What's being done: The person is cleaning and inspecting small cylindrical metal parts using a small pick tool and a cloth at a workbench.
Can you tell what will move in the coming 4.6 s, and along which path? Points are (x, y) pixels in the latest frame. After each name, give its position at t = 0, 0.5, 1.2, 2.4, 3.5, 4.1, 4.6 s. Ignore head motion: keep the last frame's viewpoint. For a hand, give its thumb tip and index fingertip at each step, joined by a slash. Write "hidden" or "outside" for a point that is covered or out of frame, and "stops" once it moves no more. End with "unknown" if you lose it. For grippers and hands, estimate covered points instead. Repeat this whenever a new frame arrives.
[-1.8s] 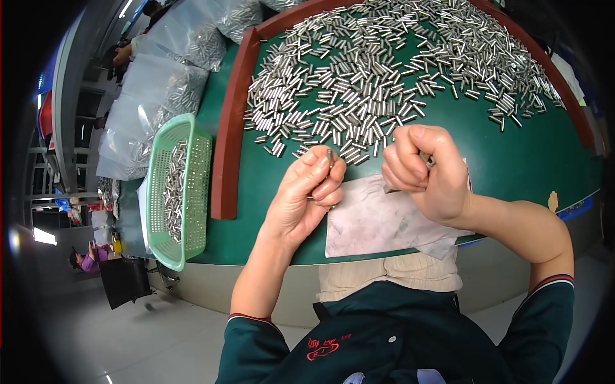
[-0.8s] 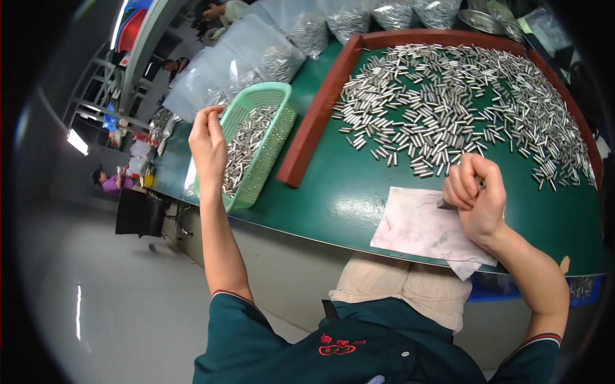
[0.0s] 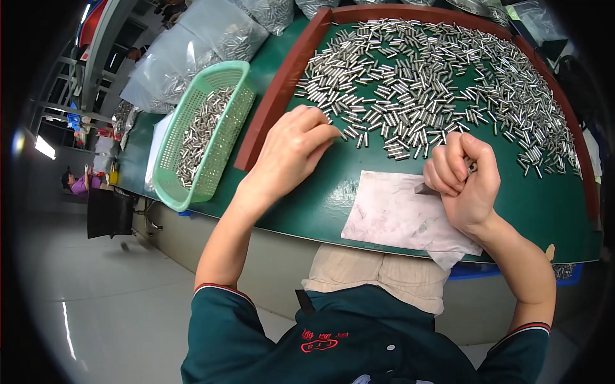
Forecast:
small metal pick tool with wrapped handle: (423, 189) (423, 188) (427, 190) (429, 189) (428, 189) (435, 185) (433, 184)
pair of small steel pins: hidden hidden (370, 153) (381, 133) (392, 153) (410, 190) (407, 192)
left hand: (325, 143)/(328, 135) (352, 146)/(346, 141) (363, 155)/(366, 146) (376, 139)/(380, 134) (388, 160)/(395, 154) (396, 193)/(403, 186) (395, 194)/(402, 188)

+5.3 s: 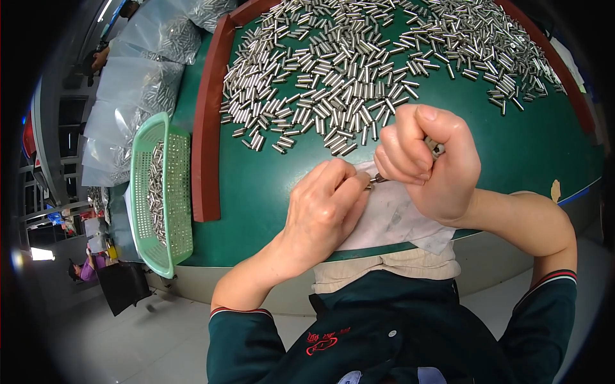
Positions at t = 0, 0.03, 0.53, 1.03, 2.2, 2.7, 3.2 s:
right hand: (418, 104)/(429, 161) (417, 107)/(428, 164) (422, 99)/(431, 157) (413, 107)/(431, 149) (407, 93)/(420, 147) stops

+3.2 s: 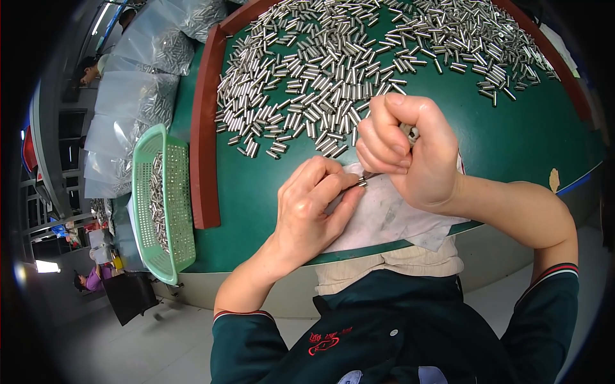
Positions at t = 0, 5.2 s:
right hand: (389, 94)/(406, 147) (376, 102)/(405, 143)

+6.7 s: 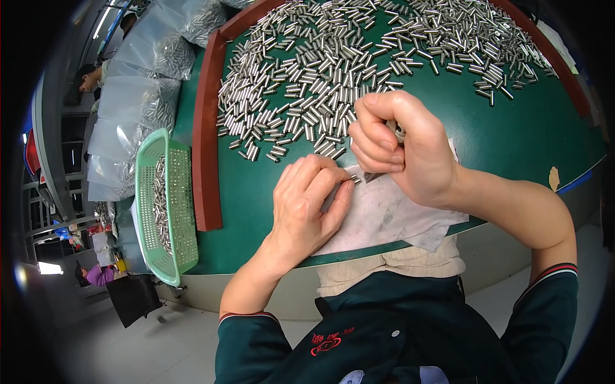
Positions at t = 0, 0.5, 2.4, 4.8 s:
left hand: (342, 185)/(339, 181) (341, 182)/(340, 179) (343, 186)/(339, 182) (328, 167)/(320, 163)

